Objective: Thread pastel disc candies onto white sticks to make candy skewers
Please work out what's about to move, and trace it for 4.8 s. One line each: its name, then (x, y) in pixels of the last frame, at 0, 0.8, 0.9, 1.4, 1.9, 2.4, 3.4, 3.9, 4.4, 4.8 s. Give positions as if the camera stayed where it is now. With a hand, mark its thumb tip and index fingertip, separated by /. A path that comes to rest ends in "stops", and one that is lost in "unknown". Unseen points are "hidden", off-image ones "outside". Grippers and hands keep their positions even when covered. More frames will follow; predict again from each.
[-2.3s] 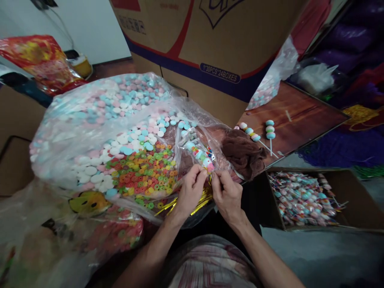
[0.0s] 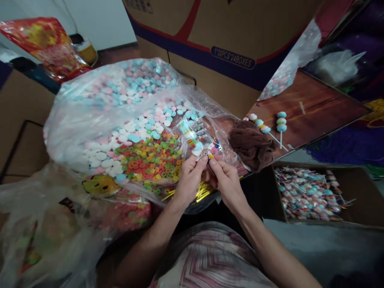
pastel candy skewer: (193, 139) (174, 142) (172, 141) (195, 144) (214, 146) (225, 147) (230, 141) (247, 143) (270, 163) (284, 169)
clear printed candy wrapper: (191, 136) (175, 138) (173, 138) (196, 141) (216, 143) (226, 144) (232, 137) (249, 139) (271, 160) (286, 166)
gold twist tie: hidden (181, 200) (181, 192) (192, 163) (201, 157) (212, 160) (226, 162) (239, 159) (277, 180) (275, 187)
left hand: (210, 156)/(213, 156) (180, 153)/(177, 159) (179, 152)/(174, 160) (191, 156)/(189, 157) (207, 159)/(204, 161) (218, 163)/(213, 167) (228, 159)/(222, 159) (237, 150)/(239, 153) (276, 173)/(270, 187) (278, 184)/(278, 187)
right hand: (210, 161)/(209, 174) (186, 190)/(183, 193) (187, 189)/(184, 193) (199, 166)/(197, 167) (207, 160)/(210, 165) (218, 164)/(219, 165) (230, 163)/(222, 160) (245, 163)/(239, 164) (283, 181)/(275, 181) (277, 193)/(269, 196)

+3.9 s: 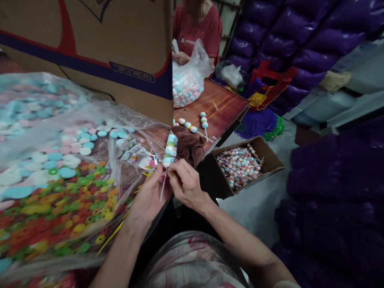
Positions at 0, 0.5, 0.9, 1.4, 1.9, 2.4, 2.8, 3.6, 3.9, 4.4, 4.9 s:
pastel candy skewer: (170, 152) (191, 164) (208, 163) hidden hidden hidden hidden hidden hidden hidden hidden
pastel candy skewer: (204, 122) (204, 122) (204, 122) (204, 122) (204, 122) (204, 122) (204, 122) (202, 122) (192, 131) (175, 165) (165, 168)
clear printed candy wrapper: (171, 148) (191, 161) (208, 160) hidden hidden hidden hidden hidden hidden hidden hidden
clear printed candy wrapper: hidden hidden hidden (147, 162) (155, 165) (156, 168) (159, 167) (155, 159) (147, 161) (144, 164) (142, 164)
gold twist tie: (167, 170) (199, 177) (206, 180) hidden hidden hidden hidden hidden hidden hidden hidden
left hand: (163, 162)/(167, 164) (197, 171)/(200, 183) (206, 177)/(207, 180) (145, 159)/(144, 162) (151, 166)/(157, 166) (151, 164)/(149, 166) (144, 160)/(141, 167) (132, 155)/(131, 161) (124, 157)/(126, 161) (116, 160)/(121, 163) unknown
right hand: (174, 171)/(169, 175) (202, 176)/(197, 178) (208, 185)/(206, 189) (189, 171)/(186, 171) (159, 164)/(161, 168) (164, 164)/(170, 175) (171, 159)/(180, 173) (208, 128)/(207, 131) (206, 140)/(204, 143) (196, 173)/(194, 176) (186, 176)/(185, 180)

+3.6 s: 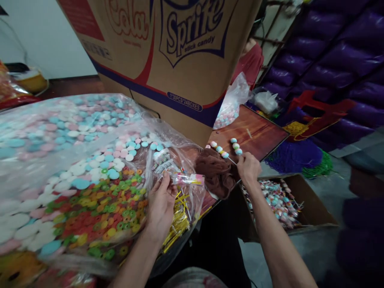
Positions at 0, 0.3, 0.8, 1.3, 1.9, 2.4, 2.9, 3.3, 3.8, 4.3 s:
pastel candy skewer: (236, 148) (229, 158) (210, 193) (199, 193) (197, 194) (188, 199) (184, 193) (181, 184) (179, 180) (171, 177)
clear printed candy wrapper: (188, 179) (181, 179) (179, 182) (177, 182) (176, 183) (175, 186) (179, 185) (178, 181) (178, 177) (170, 174)
left hand: (170, 171)/(168, 176) (163, 171)/(163, 174) (158, 174)/(159, 177) unknown
right hand: (242, 156)/(240, 158) (243, 172)/(240, 174) (232, 208)/(229, 211) (219, 208)/(218, 212) (216, 206)/(216, 214) (206, 211)/(205, 222) (198, 210)/(197, 219) (194, 201)/(194, 212) (194, 213)/(196, 226) (186, 203)/(187, 215)

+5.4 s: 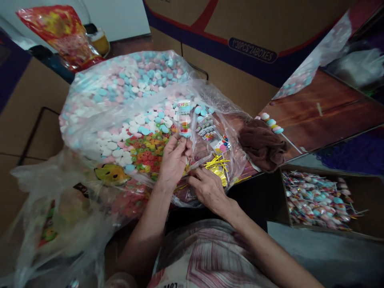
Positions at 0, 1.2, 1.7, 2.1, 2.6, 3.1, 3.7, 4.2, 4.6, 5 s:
pastel candy skewer: (185, 121) (229, 131) (235, 136) (243, 142) (240, 140) (230, 133) (229, 134) (230, 138) (232, 135) (228, 147)
clear printed candy wrapper: (185, 118) (230, 127) (237, 132) (247, 138) (244, 136) (232, 130) (230, 131) (231, 136) (233, 132) (227, 146)
gold twist tie: (188, 174) (215, 146) (217, 145) (224, 153) (229, 155) (226, 154) (228, 155) (223, 152) (228, 152) (245, 154)
left hand: (190, 137)/(185, 138) (226, 144)/(220, 149) (228, 146)/(222, 154) (234, 151)/(227, 157) (229, 153)/(229, 160) (227, 148)/(224, 153) (226, 148)/(221, 155) (229, 153)/(224, 154) (231, 152)/(227, 155) (231, 139)/(242, 148)
right hand: (191, 180)/(188, 182) (231, 148)/(231, 150) (229, 153)/(230, 155) (233, 156)/(230, 155) (235, 154)/(237, 161) (230, 155)/(230, 158) (233, 159)/(229, 160) (231, 160)/(225, 154) (234, 155)/(229, 155) (245, 153)/(242, 158)

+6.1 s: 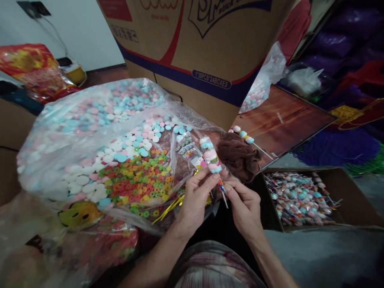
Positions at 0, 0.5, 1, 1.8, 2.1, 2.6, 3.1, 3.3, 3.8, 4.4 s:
pastel candy skewer: (211, 156) (225, 158) (288, 166) hidden hidden hidden hidden hidden hidden hidden
pastel candy skewer: (244, 135) (244, 135) (244, 135) (244, 135) (244, 135) (244, 135) (244, 135) (244, 135) (243, 134) (220, 163)
clear printed candy wrapper: (210, 154) (226, 156) (289, 163) hidden hidden hidden hidden hidden hidden hidden
gold twist tie: (218, 176) (225, 179) (279, 185) hidden hidden hidden hidden hidden hidden hidden
left hand: (222, 173)/(224, 170) (230, 176)/(230, 172) (246, 181)/(241, 170) (197, 155)/(192, 154) (194, 152)/(194, 158) (194, 170)/(195, 181) (191, 162)/(189, 166) (187, 159)/(183, 163) (178, 153)/(177, 158) (174, 154)/(175, 156)
right hand: (225, 186)/(219, 190) (224, 191)/(224, 199) (278, 197)/(274, 202) (210, 184)/(206, 184) (215, 179)/(211, 178) (203, 168)/(206, 175) (209, 164)/(212, 178) (210, 164)/(218, 180) (257, 142)/(255, 144) (241, 174)/(236, 173)

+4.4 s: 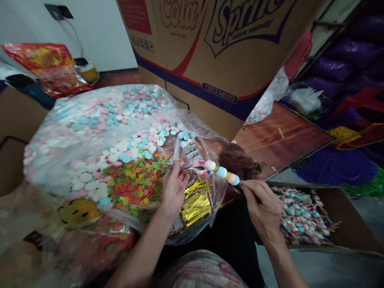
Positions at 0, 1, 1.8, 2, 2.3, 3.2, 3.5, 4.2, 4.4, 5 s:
pastel candy skewer: (223, 173) (220, 182) (222, 180) (223, 178) (220, 179) (213, 183) (212, 181) stops
clear printed candy wrapper: (198, 167) (196, 170) (197, 169) (198, 169) (197, 169) (172, 190) hidden hidden hidden hidden
left hand: (179, 159)/(179, 161) (179, 162)/(179, 165) (181, 161)/(181, 167) (182, 161)/(181, 167) (181, 160)/(181, 160) (174, 153)/(169, 155) (198, 170)/(196, 161) (204, 168)/(202, 167) (203, 168)/(203, 167) (203, 172)/(206, 167)
right hand: (243, 185)/(238, 184) (244, 195)/(239, 193) (245, 193)/(241, 193) (245, 193)/(243, 193) (241, 192)/(238, 192) (232, 195)/(229, 197) (229, 194)/(226, 195) (230, 193)/(227, 194) (229, 193)/(226, 194) (226, 190)/(221, 192)

